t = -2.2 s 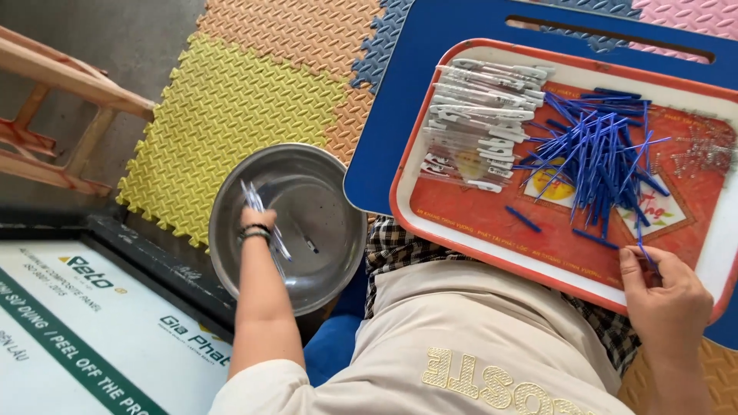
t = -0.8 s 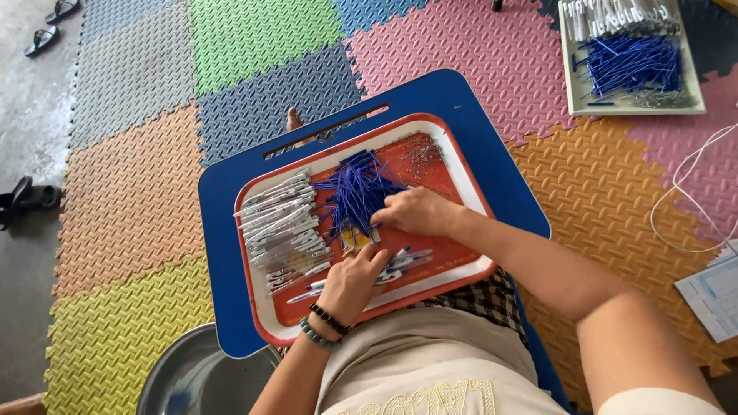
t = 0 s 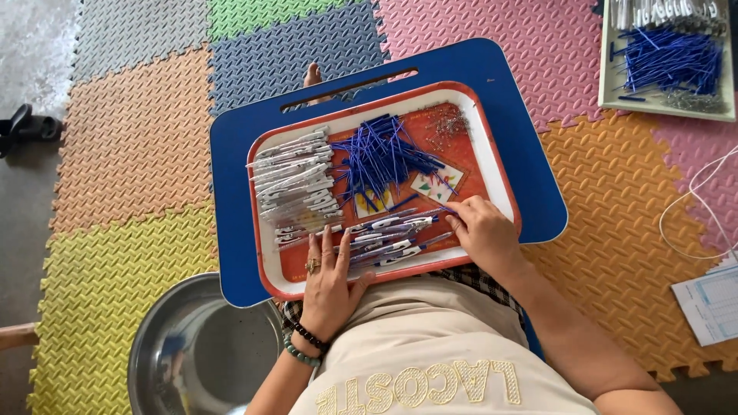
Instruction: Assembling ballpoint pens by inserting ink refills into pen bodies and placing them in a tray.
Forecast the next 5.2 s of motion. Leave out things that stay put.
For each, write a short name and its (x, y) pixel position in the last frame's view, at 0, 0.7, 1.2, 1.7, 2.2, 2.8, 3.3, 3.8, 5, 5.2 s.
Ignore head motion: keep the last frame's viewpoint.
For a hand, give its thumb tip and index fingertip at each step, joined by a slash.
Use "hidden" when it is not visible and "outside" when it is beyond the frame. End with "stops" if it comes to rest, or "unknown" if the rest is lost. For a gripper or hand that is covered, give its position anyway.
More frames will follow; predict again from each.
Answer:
bunch of white and blue pens: (384, 237) (368, 243) (367, 243) (362, 243) (374, 247) stops
blue ink refill: (436, 212) (437, 227) (435, 235) (438, 233) (459, 195) (423, 217) (409, 241) (407, 242) (425, 156) (419, 141)
clear pen with white clip: hidden hidden hidden hidden hidden (379, 249) (378, 249) (378, 249) (385, 263) (384, 262)
left hand: (375, 273)/(350, 232) (365, 264)/(368, 246) (364, 272)/(365, 252) (375, 265)/(373, 257) (385, 268)/(383, 256) (378, 254)/(370, 225) (375, 254)/(366, 226) (378, 255)/(366, 226) (384, 270)/(380, 238) (382, 267)/(377, 233)
right hand: (447, 218)/(447, 207) (440, 234)/(434, 208) (436, 249)/(432, 227) (435, 240)/(431, 227) (452, 196)/(443, 203) (400, 225)/(407, 219) (376, 247)/(382, 242) (377, 244)/(380, 242) (394, 159)/(394, 170) (389, 147)/(395, 157)

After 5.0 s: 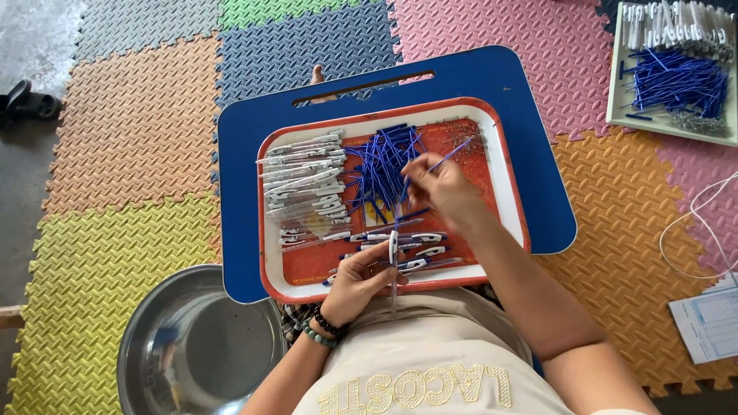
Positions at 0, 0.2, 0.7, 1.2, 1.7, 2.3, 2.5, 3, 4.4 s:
blue ink refill: (442, 160) (436, 145) hidden hidden hidden hidden hidden hidden hidden
clear pen with white clip: (393, 265) (392, 264) (384, 269) (355, 273) (369, 269) (301, 229) (286, 234) stops
blue ink refill: hidden hidden hidden (407, 214) (501, 136) (503, 127) (485, 143) (455, 182) (414, 245)
clear pen with white clip: hidden hidden hidden hidden hidden hidden hidden (364, 234) (381, 255)
left hand: (391, 272)/(388, 239) (390, 269)/(386, 234) (381, 260)/(378, 231) (359, 253)/(366, 248) (371, 260)/(368, 226) (298, 234)/(302, 225) (320, 230)/(323, 223) (357, 237)/(360, 229) (380, 256)/(368, 223)
right hand: (410, 162)/(409, 173) (405, 149)/(410, 159) (386, 214)/(381, 227) (408, 203)/(400, 213) (499, 130)/(489, 136) (498, 123)/(489, 133) (477, 142)/(470, 157) (445, 187)/(440, 202) (382, 246)/(390, 245)

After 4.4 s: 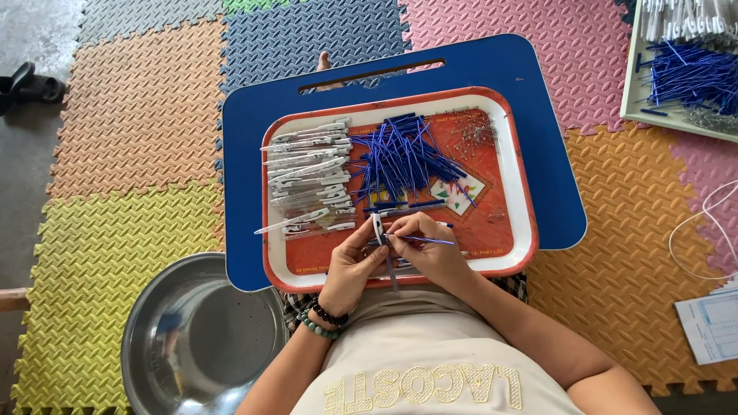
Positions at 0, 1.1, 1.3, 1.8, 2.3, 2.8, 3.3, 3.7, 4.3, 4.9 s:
blue ink refill: (420, 239) (413, 199) hidden hidden hidden hidden hidden hidden hidden hidden
clear pen with white clip: (385, 248) (383, 247) (384, 250) (387, 255) (388, 260) (367, 264) (355, 278) (279, 217) (303, 211) hidden
blue ink refill: hidden hidden hidden hidden hidden hidden (397, 223) (492, 216) (477, 198) (485, 177)
left hand: (384, 249)/(373, 215) (383, 248)/(372, 216) (384, 250)/(374, 216) (386, 254)/(382, 224) (388, 255)/(384, 221) (367, 244)/(376, 237) (356, 256)/(368, 252) (280, 222)/(280, 213) (302, 212)/(314, 205) (347, 228)/(318, 189)
right hand: (386, 239)/(395, 238) (391, 222)/(398, 203) (398, 199)/(406, 156) (382, 203)/(386, 214) (407, 168)/(412, 147) (393, 219)/(370, 221) (421, 200)/(394, 201) (516, 167)/(496, 171) (481, 208)/(481, 199) (497, 221)/(497, 208)

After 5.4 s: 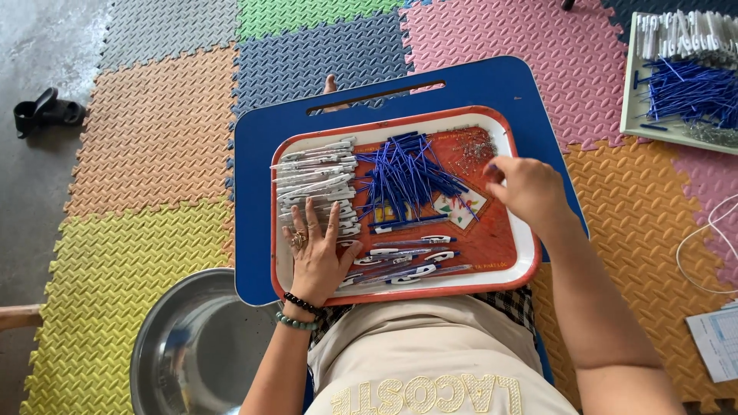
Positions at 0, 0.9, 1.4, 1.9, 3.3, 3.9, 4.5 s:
blue ink refill: (492, 171) (407, 208) (495, 145) (492, 142) (418, 224) (422, 241) (420, 247)
clear pen with white clip: hidden hidden hidden (378, 226) (384, 250) (391, 252) (390, 252)
left hand: (363, 245)/(336, 204) (388, 234)/(388, 234) (377, 247)/(378, 245) (377, 233)/(375, 225) (384, 251)/(371, 212) (392, 256)/(378, 222) (392, 255)/(378, 221)
right hand: (492, 186)/(493, 175) (395, 216)/(389, 215) (482, 149)/(488, 153) (478, 158)/(484, 158) (392, 241)/(394, 234) stops

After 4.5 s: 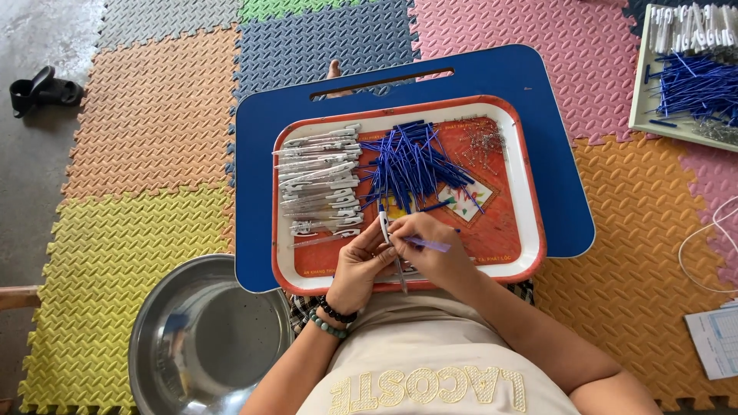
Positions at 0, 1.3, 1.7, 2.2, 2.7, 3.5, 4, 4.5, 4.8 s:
clear pen with white clip: (392, 247) (400, 266) (394, 265) (371, 265) (315, 213) stops
blue ink refill: hidden (408, 211) (411, 207) (422, 203) (506, 121) (485, 167) (422, 197) (442, 203) (424, 217)
clear pen with white clip: hidden hidden hidden hidden hidden hidden (367, 244) (372, 239) (389, 250)
left hand: (394, 250)/(380, 215) (400, 268)/(400, 231) (394, 258)/(394, 233) (375, 248)/(381, 230) (309, 213)/(317, 206) (371, 254)/(366, 243) (357, 254)/(362, 241) (343, 215)/(349, 201) (376, 229)/(378, 208)
right hand: (390, 240)/(397, 235) (426, 172)/(444, 143) (412, 199)/(406, 211) (430, 186)/(425, 197) (493, 130)/(495, 131) (474, 171)/(474, 170) (412, 205)/(412, 205) (419, 213)/(424, 209) (398, 231)/(402, 224)

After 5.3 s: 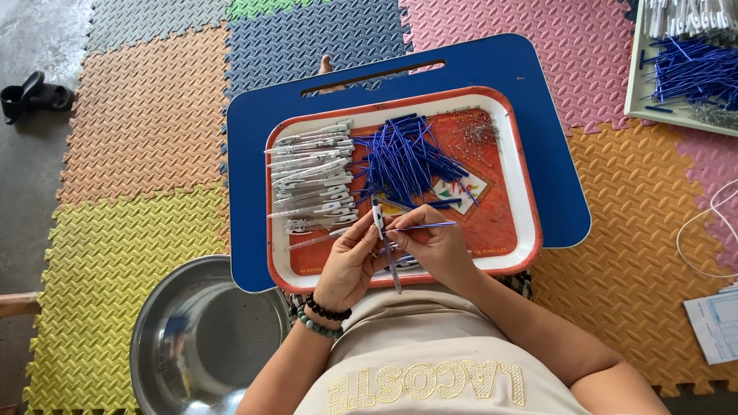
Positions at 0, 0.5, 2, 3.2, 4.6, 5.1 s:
blue ink refill: (423, 226) (423, 233) (459, 167) hidden hidden hidden
clear pen with white clip: (386, 243) (387, 240) (382, 272) (363, 248) hidden hidden
blue ink refill: hidden hidden (402, 223) (425, 189) (437, 220) (436, 237)
left hand: (372, 229)/(378, 208) (376, 232)/(376, 209) (381, 259)/(388, 236) (355, 255)/(355, 207) (404, 269)/(398, 234) (392, 260)/(400, 235)
right hand: (390, 236)/(397, 231) (389, 236)/(399, 228) (442, 150)/(432, 159) (433, 178)/(432, 179) (434, 237)/(439, 224) (414, 260)/(418, 248)

